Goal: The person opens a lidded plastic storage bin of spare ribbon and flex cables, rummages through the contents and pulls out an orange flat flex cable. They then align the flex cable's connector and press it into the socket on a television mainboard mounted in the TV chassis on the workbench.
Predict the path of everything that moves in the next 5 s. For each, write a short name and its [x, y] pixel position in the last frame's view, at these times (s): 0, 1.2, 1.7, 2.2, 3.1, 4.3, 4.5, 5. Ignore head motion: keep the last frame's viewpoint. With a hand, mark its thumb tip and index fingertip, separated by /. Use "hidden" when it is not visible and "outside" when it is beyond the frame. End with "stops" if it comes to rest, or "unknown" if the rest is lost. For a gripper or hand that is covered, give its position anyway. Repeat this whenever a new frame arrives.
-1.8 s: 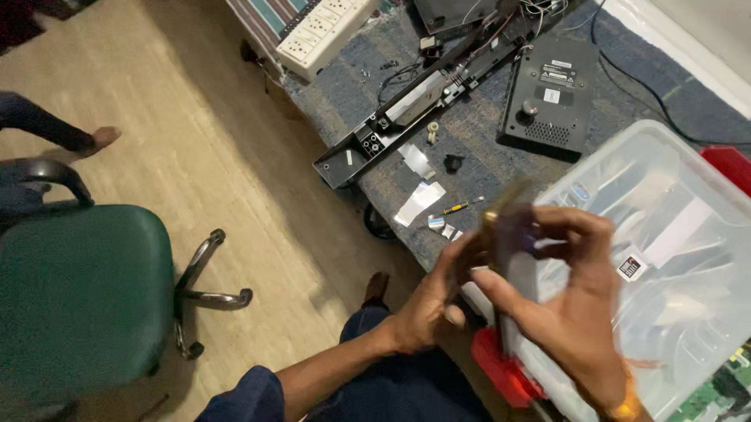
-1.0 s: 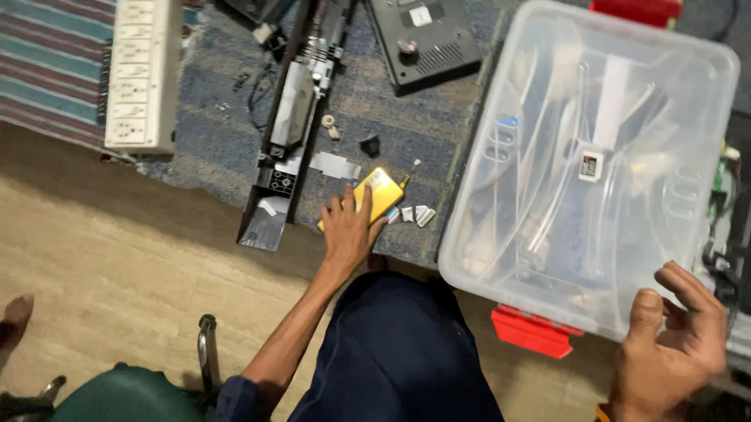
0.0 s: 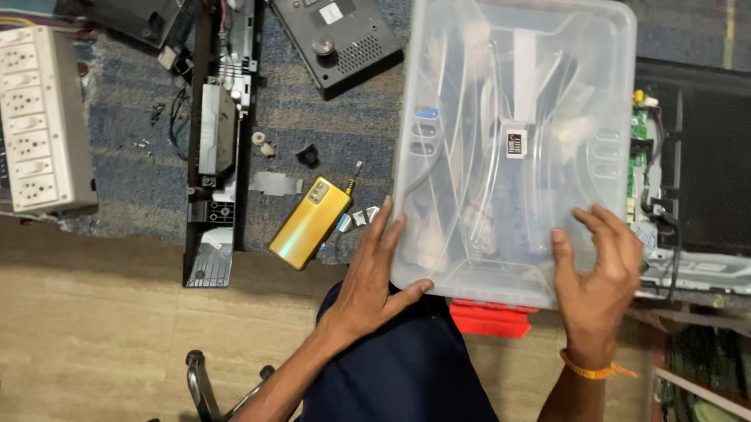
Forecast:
yellow smartphone: [310, 223] [310, 223] [310, 223] [320, 213] [312, 220] [215, 337] [221, 355] [227, 364]
clear plastic bin lid: [514, 147] [441, 83] [251, 76] [189, 79] stops
clear storage bin with red latches: [513, 162] [513, 162] [468, 154] [512, 147] [513, 168] [507, 176] stops
left hand: [427, 282]/[401, 215] [347, 185]/[322, 131] [186, 121]/[160, 118] [304, 221]/[306, 212] [349, 218]/[335, 191] [141, 325]/[199, 343] [132, 328]/[195, 360] [130, 367]/[204, 388]

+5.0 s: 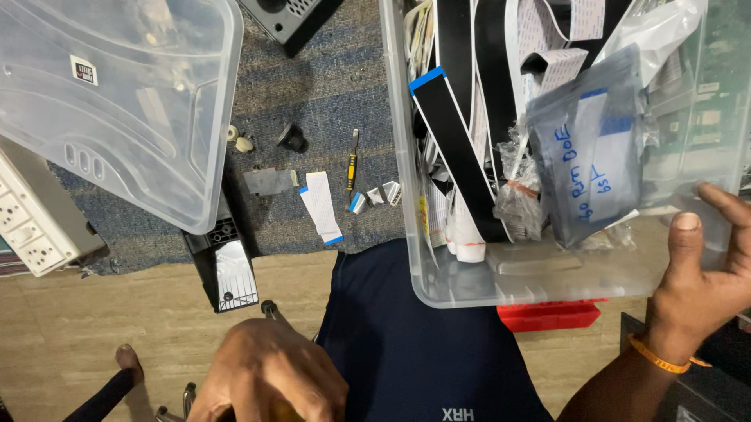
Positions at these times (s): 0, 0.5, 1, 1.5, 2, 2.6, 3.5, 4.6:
yellow smartphone: [278, 401] [286, 410] [294, 408] [313, 396] [326, 342] [337, 248] [365, 250] [387, 304]
clear storage bin with red latches: [566, 129] [565, 132] [569, 128] [570, 127] [561, 119] [550, 126] [568, 142] [572, 145]
left hand: outside outside outside/[263, 417] outside/[344, 388] [291, 363]/[368, 318] [317, 216]/[348, 220] [370, 272]/[353, 229] [350, 182]/[347, 155]

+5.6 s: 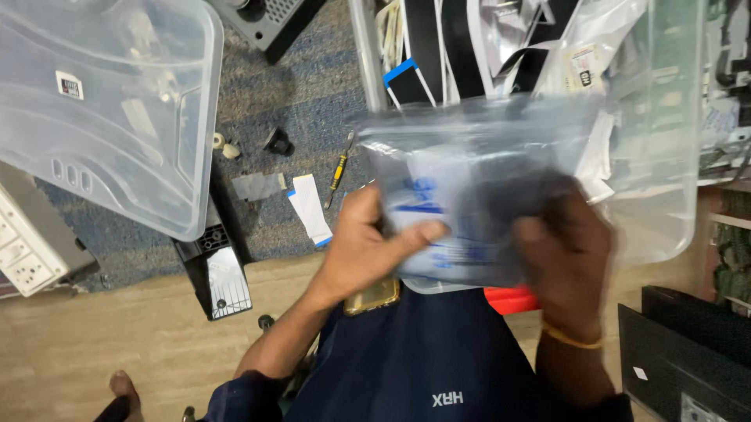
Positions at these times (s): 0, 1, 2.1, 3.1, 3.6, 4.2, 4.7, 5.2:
anti-static bag with blue writing: [469, 193] [314, 135] stops
black ribbon cable bundle with blue tip: [417, 94] [417, 94] [417, 94] [507, 124] [475, 120] [519, 113] [531, 117] [534, 122]
left hand: [433, 232]/[418, 185] [306, 145]/[254, 121] [343, 141]/[338, 121] [366, 137]/[368, 124] [384, 149]/[382, 131] [380, 162]/[380, 146] [384, 163]/[384, 153] [383, 165]/[383, 154]
right hand: [537, 221]/[547, 182] [506, 177]/[528, 137] [531, 142]/[546, 118] [507, 117]/outside [427, 114]/[439, 33] [503, 104]/[507, 55] [511, 88]/[523, 57] [512, 87]/[525, 57]

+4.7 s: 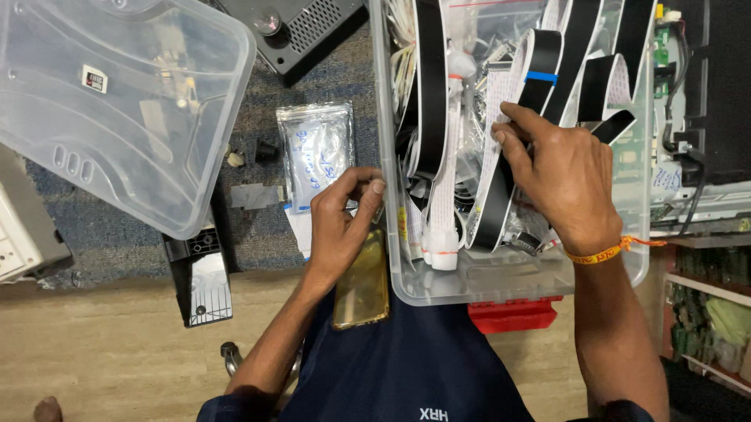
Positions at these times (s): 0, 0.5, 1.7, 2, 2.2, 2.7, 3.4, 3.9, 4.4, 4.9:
black ribbon cable bundle with blue tip: [514, 158] [516, 162] [578, 85] [587, 80] [587, 80] [584, 79] [587, 69] [591, 74] [586, 76] [579, 79]
clear bag of white flat cables: [475, 105] [475, 105] [523, 141] [535, 140] [537, 141] [536, 141] [539, 131] [548, 142] [541, 143] [536, 143]
left hand: [382, 184]/[381, 177] [381, 187]/[380, 178] [375, 192]/[377, 184] [376, 189]/[376, 181] [377, 187]/[377, 177] [378, 188]/[379, 177] [491, 196]/[495, 179] [456, 210]/[472, 191] [451, 255]/[459, 245] [420, 280]/[426, 242]
right hand: [498, 133]/[509, 109] [499, 131]/[511, 109] [543, 135]/[553, 136] [557, 133]/[565, 129] [566, 138]/[568, 127] [556, 132]/[566, 123] [560, 127]/[573, 116] [575, 130]/[585, 121] [563, 131]/[576, 121] [554, 133]/[566, 123]

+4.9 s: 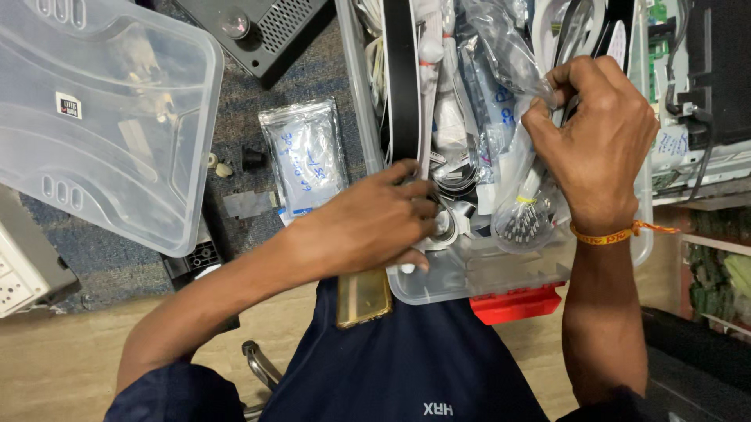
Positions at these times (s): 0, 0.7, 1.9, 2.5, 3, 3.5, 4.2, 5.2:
black ribbon cable bundle with blue tip: [568, 47] [562, 52] [573, 50] [522, 149] [492, 144] [421, 131] [414, 160] [406, 165]
black and white banded ribbon cable bundle: [407, 111] [400, 115] [402, 110] [402, 109] [397, 98] [390, 42] stops
looped black ribbon cable: [617, 41] [617, 41] [617, 41] [617, 41] [608, 66] [513, 80] [515, 125] [496, 165]
clear bag of white flat cables: [528, 120] [523, 125] [534, 123] [485, 124] [465, 87] hidden hidden hidden
left hand: [419, 273]/[423, 233] [413, 249]/[401, 229] [420, 245]/[412, 222] [423, 242]/[414, 220] [433, 241]/[424, 218] [521, 198]/[525, 172] [508, 162]/[471, 136] [529, 144]/[495, 120]
right hand: [545, 107]/[557, 96] [540, 109]/[549, 97] [561, 100]/[562, 93] [496, 118]/[506, 103] [588, 129]/[621, 107] [447, 193]/[476, 123] [540, 125]/[567, 72] [554, 124]/[539, 105]

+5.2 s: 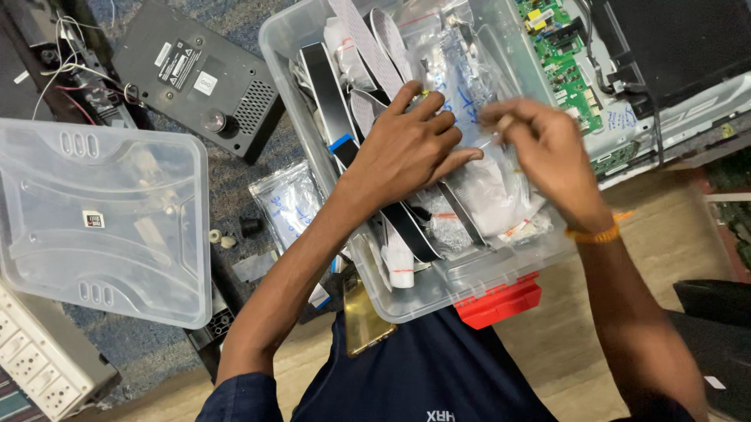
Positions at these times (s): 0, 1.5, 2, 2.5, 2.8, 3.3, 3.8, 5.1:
black ribbon cable bundle with blue tip: [381, 199] [398, 188] stops
looped black ribbon cable: [440, 182] [448, 161] [451, 149] [454, 138] [440, 161] [466, 172] stops
orange flex cable in clear bag: hidden hidden hidden outside outside [568, 24] [502, 40] [460, 60]
left hand: [476, 156]/[444, 142] [483, 133]/[467, 119] unknown
right hand: [497, 132]/[481, 120] [460, 19]/[471, 23] unknown

